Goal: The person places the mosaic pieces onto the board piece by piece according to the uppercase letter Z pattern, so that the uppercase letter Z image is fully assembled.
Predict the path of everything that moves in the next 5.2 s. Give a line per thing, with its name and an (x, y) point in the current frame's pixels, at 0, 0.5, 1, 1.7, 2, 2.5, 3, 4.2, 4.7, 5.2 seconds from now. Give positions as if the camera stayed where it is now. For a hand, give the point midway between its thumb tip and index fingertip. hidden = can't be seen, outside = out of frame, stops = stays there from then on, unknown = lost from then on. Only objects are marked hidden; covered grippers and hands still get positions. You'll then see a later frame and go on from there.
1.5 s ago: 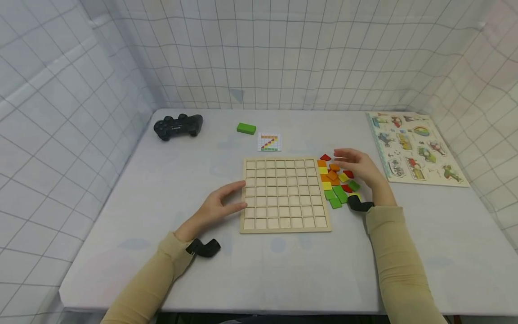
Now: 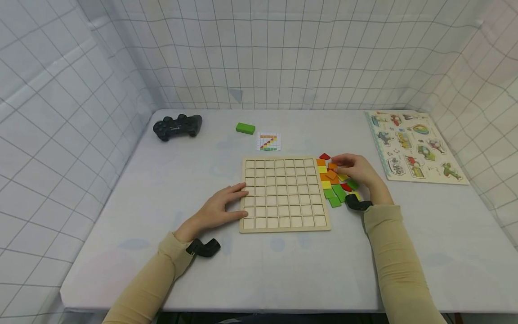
orange square mosaic tile: (333, 166) (332, 166) (332, 165) (295, 147) (270, 150) (259, 166) (260, 170) stops
right hand: (325, 165) (324, 165) (322, 162) (286, 148) (261, 150) (248, 166) (250, 170) (277, 149) (315, 143) (323, 156)

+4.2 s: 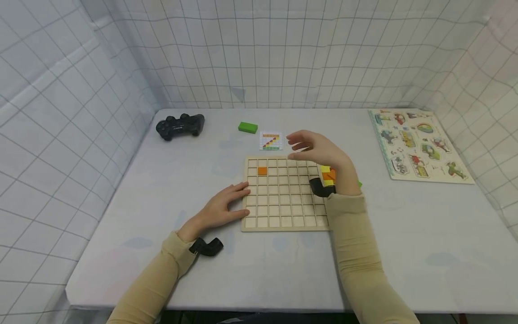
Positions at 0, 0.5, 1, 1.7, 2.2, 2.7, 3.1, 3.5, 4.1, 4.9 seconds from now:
orange square mosaic tile: (334, 174) (334, 174) (334, 174) (334, 174) (334, 175) (335, 174) (335, 174) (335, 173) (333, 173) (295, 163)
right hand: (280, 148) (318, 142) (325, 155) (323, 167) (323, 169) (323, 172) (324, 172) (324, 173) (323, 174) (289, 162)

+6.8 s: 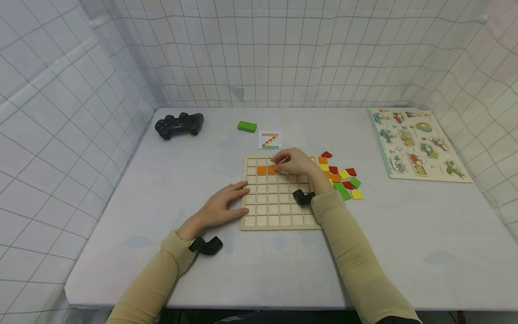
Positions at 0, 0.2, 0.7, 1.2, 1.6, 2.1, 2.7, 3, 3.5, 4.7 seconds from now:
right hand: (265, 164) (271, 158) (295, 144) (309, 147) (312, 149) (314, 152) (315, 154) (316, 155) (316, 157) (316, 159)

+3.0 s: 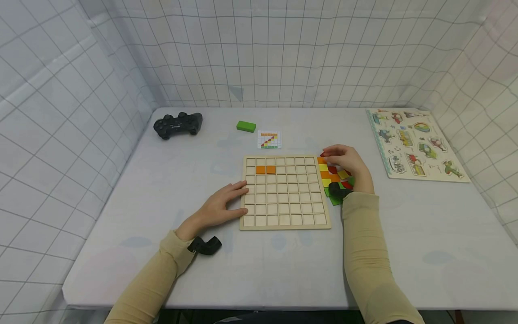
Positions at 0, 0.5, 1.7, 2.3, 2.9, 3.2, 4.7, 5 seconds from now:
orange square mosaic tile: (321, 160) (321, 160) (322, 160) (322, 160) (324, 157) (317, 153) (281, 169) (281, 169)
right hand: (315, 155) (315, 156) (315, 159) (315, 159) (315, 157) (309, 153) (274, 166) (273, 167)

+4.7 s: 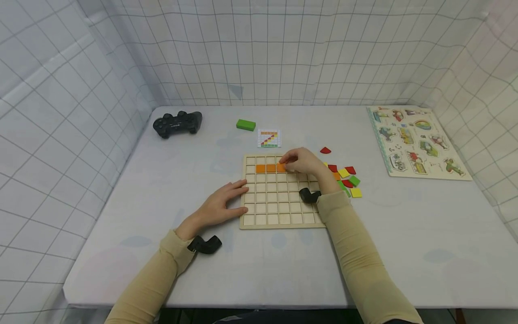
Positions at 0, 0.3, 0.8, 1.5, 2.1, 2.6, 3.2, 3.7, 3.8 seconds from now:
right hand: (274, 165) (273, 166) (288, 155) (318, 156) (324, 165) (326, 169) (325, 173) stops

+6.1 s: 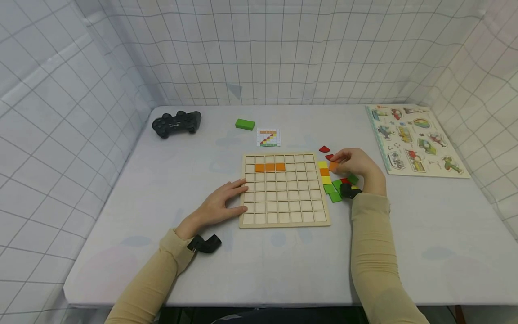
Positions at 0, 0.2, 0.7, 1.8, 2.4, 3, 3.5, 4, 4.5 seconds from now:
orange square mosaic tile: (333, 167) (333, 165) (319, 154) (291, 165) stops
right hand: (325, 167) (324, 167) (312, 153) (284, 162) (283, 163) (295, 156) (313, 160) (320, 164) (320, 166)

